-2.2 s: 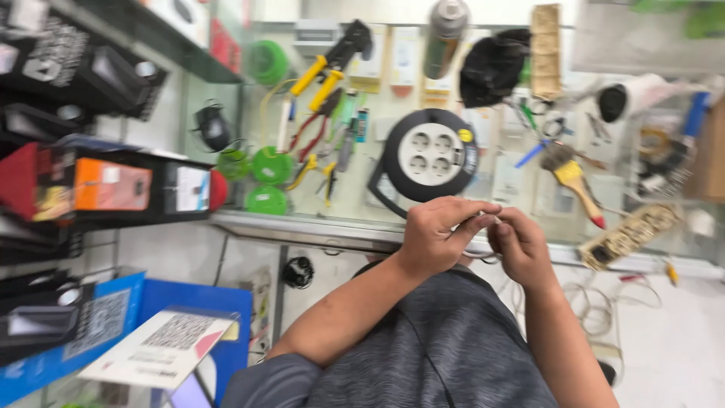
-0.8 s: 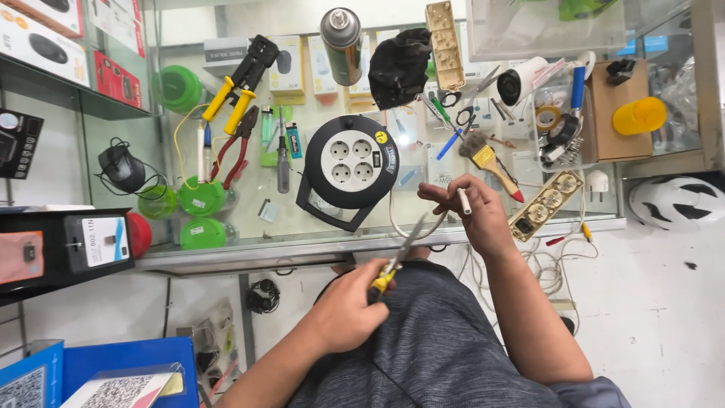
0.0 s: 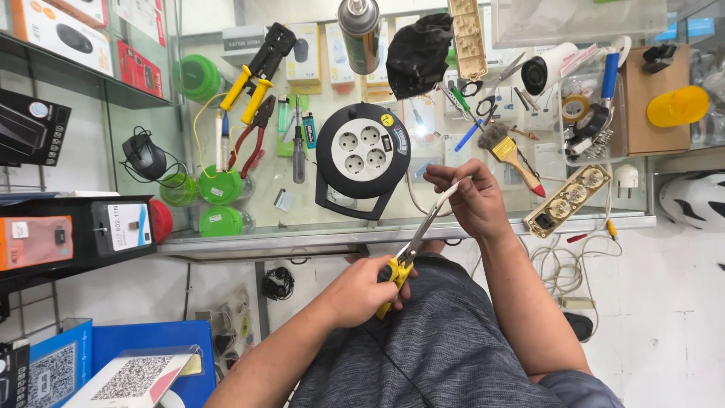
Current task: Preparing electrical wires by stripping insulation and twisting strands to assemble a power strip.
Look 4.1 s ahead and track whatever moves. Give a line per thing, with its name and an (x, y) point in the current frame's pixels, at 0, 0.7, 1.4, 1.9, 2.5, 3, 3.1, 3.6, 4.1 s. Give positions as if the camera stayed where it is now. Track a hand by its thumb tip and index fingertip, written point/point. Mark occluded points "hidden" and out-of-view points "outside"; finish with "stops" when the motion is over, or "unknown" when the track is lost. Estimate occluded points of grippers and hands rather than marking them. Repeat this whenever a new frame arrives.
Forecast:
yellow-handled scissors: (404, 258) (400, 253) (398, 254) (381, 256) (397, 259) (397, 261) (394, 262) (383, 260) (378, 267)
white power cable: (428, 211) (430, 212) (429, 212) (436, 227) (442, 227) (436, 222) (435, 221) (434, 215) (436, 208)
left hand: (396, 295)/(412, 287) (390, 286)/(404, 284) (385, 288)/(394, 266) (372, 287)/(365, 250) (383, 297)/(378, 245) (386, 297)/(375, 264) (382, 299)/(372, 271) (367, 294)/(360, 269) (358, 299)/(365, 256)
right hand: (463, 178)/(459, 182) (457, 175)/(453, 180) (455, 179)/(454, 181) (453, 207)/(459, 210) (485, 226)/(474, 225) (470, 221)/(464, 216) (469, 221)/(462, 216) (455, 219)/(445, 216) (453, 219)/(441, 217)

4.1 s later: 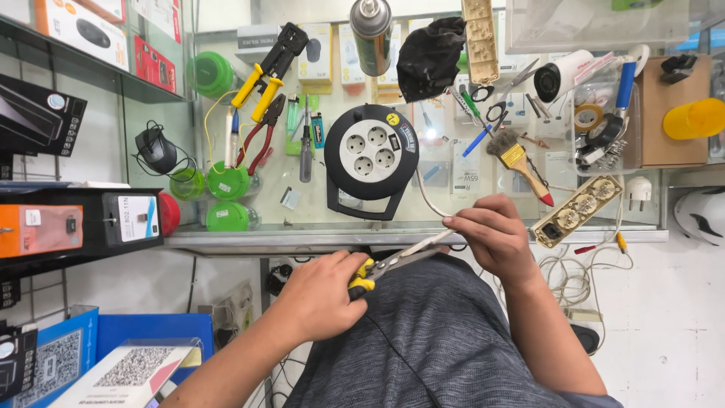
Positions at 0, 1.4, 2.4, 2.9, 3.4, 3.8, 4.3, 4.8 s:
yellow-handled scissors: (378, 269) (377, 261) (368, 265) (390, 265) (308, 220) (302, 211) stops
white power cable: (439, 212) (437, 210) (435, 207) (454, 214) (447, 218) (454, 222) stops
left hand: (357, 300)/(366, 257) (358, 291)/(366, 253) (354, 288)/(356, 281) (376, 292)/(390, 275) (322, 237)/(294, 212) (319, 217)/(284, 205) (406, 235)/(410, 243) (456, 250)/(457, 267)
right hand: (455, 223)/(444, 221) (449, 223)/(439, 221) (435, 224)/(424, 221) (448, 219)/(479, 199) (487, 212)/(472, 200) (511, 213)/(480, 199) (473, 234)/(459, 217) (473, 246)/(456, 230)

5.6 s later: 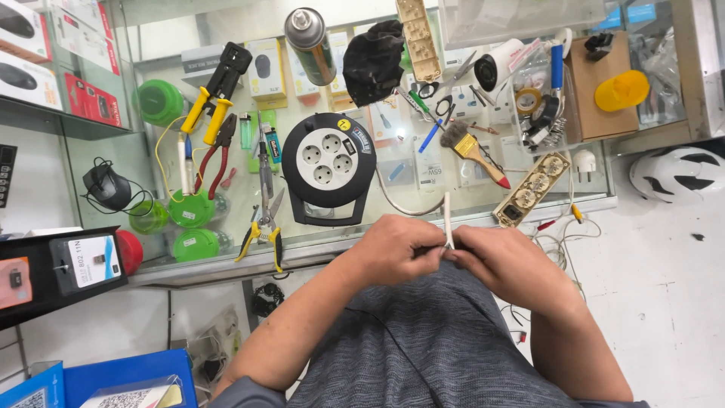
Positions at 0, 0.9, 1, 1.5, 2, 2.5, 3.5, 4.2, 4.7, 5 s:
white power cable: (436, 207) (440, 197) (440, 194) (475, 220) (474, 204) (462, 195) (438, 203) (411, 225) (418, 212) (420, 201)
left hand: (439, 250)/(449, 246) (402, 202)/(402, 216) (406, 199)/(408, 212) (470, 217)/(476, 207) (470, 205)/(475, 196) (454, 192)/(462, 186) (431, 216)/(439, 206) (416, 218)/(416, 221) (399, 181)/(407, 185) (421, 207)/(418, 189)
right hand: (454, 252)/(460, 252) (482, 235)/(464, 252) (481, 235)/(461, 247) (484, 234)/(472, 240) (489, 205)/(485, 201) (474, 187)/(464, 186) (433, 196)/(425, 198) (412, 225)/(401, 223) (417, 199)/(416, 204) (419, 196)/(415, 193)

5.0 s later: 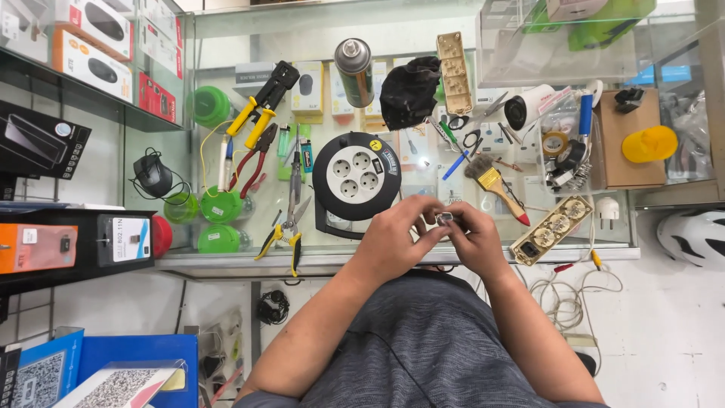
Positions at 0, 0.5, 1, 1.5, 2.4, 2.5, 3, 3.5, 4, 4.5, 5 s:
white power cable: (442, 222) (448, 250) (432, 226) (455, 229) (443, 242) (443, 241) (428, 237) (421, 238) (426, 236) (427, 238) (434, 243)
left hand: (443, 227)/(442, 209) (436, 209)/(443, 204) (388, 158)/(388, 159) (433, 177)/(436, 171) (451, 196)/(457, 189) (450, 198)/(455, 189) (423, 199)/(429, 202) (314, 253)/(268, 235) (314, 230)/(298, 213) (425, 184)/(418, 175) (423, 187)/(424, 171)
right hand: (441, 218)/(437, 215) (442, 210)/(442, 210) (457, 205)/(467, 206) (478, 189)/(460, 170) (463, 201)/(453, 204) (460, 201)/(453, 201) (434, 209)/(430, 209) (433, 188)/(425, 184) (428, 192)/(419, 191) (439, 192)/(425, 191) (443, 192)/(430, 195)

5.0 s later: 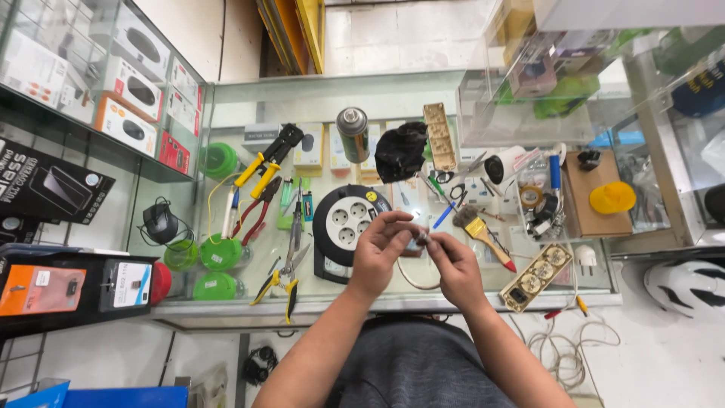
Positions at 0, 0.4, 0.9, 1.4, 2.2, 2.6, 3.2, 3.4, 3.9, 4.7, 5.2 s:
yellow-handled scissors: (284, 275) (284, 275) (284, 275) (282, 274) (305, 280) (329, 278) (328, 276) (329, 275) (330, 270) (342, 290) (357, 294)
white power cable: (424, 286) (419, 284) (414, 285) (414, 287) (397, 259) (401, 255) (405, 256) (405, 256) (407, 255) (410, 260) (426, 243)
left hand: (412, 233)/(412, 219) (405, 263)/(407, 261) (390, 272)/(395, 271) (290, 283)/(271, 272) (306, 311)/(301, 270) (316, 303)/(322, 267) (317, 298)/(323, 266) (319, 297)/(326, 265) (319, 292)/(325, 261) (338, 313)/(349, 298) (358, 322)/(360, 301)
right hand: (430, 239)/(418, 242) (415, 268)/(402, 274) (400, 273)/(399, 278) (427, 233)/(420, 226) (399, 242)/(394, 241) (404, 247)/(400, 244) (409, 247)/(402, 243) (409, 247)/(401, 245) (412, 247)/(406, 243) (412, 241)/(403, 237) (404, 268)/(404, 273)

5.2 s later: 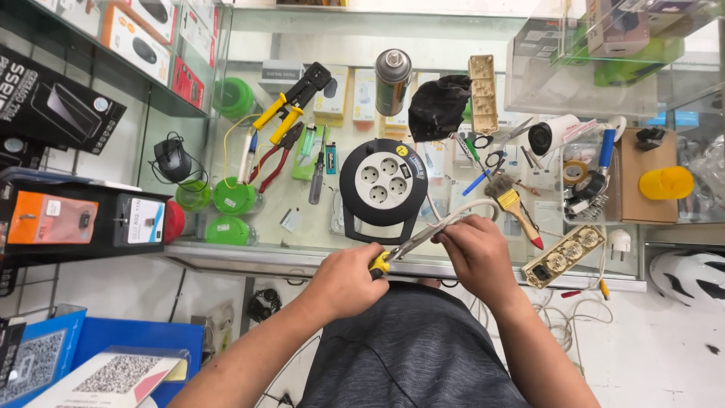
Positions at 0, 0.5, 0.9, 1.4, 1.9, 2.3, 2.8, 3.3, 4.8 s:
yellow-handled scissors: (392, 256) (396, 256) (400, 258) (375, 252) (294, 219) (293, 206) (299, 209) stops
white power cable: (467, 209) (471, 213) (472, 213) (459, 232) (457, 232) (468, 223) (487, 226) (490, 255) (477, 240)
left hand: (384, 282)/(385, 260) (384, 285)/(388, 251) (385, 283)/(393, 257) (369, 284)/(390, 262) (315, 227)/(279, 215) (312, 211)/(273, 198) (471, 256)/(461, 256) (482, 285)/(487, 298) (473, 217)/(456, 239)
right hand: (438, 232)/(438, 238) (454, 234)/(447, 241) (454, 236)/(444, 244) (479, 235)/(468, 247) (484, 220)/(468, 236) (483, 222)/(472, 240) (467, 258)/(473, 277) (505, 305)/(511, 324) (463, 259)/(462, 276)

